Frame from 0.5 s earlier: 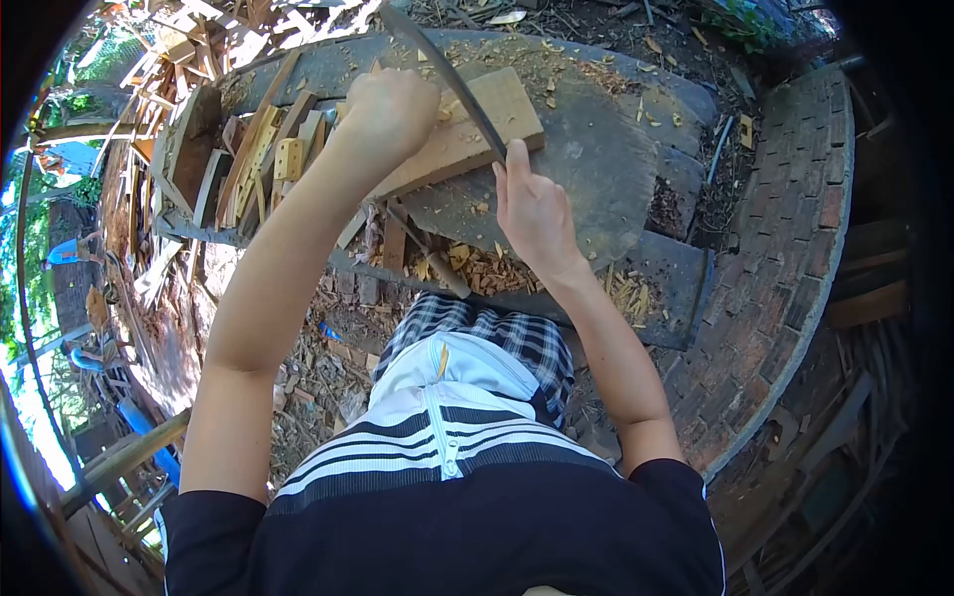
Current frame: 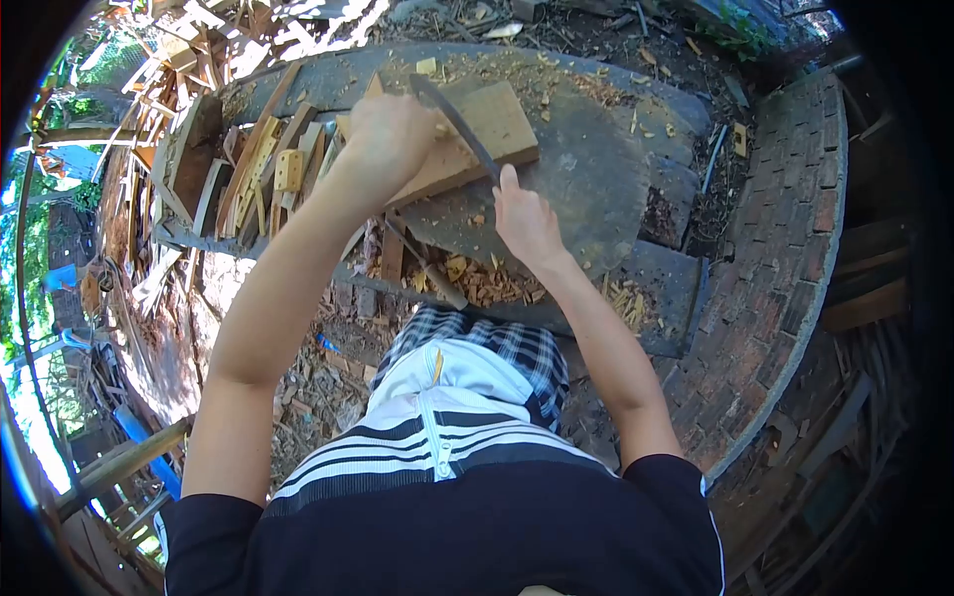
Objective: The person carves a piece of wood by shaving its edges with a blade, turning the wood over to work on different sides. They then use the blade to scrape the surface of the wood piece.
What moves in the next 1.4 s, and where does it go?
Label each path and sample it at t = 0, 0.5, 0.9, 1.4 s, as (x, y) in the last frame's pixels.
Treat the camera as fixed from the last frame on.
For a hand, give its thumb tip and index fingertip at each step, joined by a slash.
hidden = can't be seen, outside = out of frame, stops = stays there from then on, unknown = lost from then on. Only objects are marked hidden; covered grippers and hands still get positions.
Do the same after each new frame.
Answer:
long dark machete blade: (464, 130) (455, 130) (455, 130) (417, 134)
flat light wood piece: (432, 128) (411, 139) (390, 165) (386, 144)
left hand: (401, 138)/(400, 138) (396, 167)/(390, 163) (383, 206)/(358, 173) (369, 170)/(362, 159)
right hand: (496, 187)/(508, 174) (497, 192)/(507, 176) (497, 197)/(505, 181) (475, 213)/(482, 203)

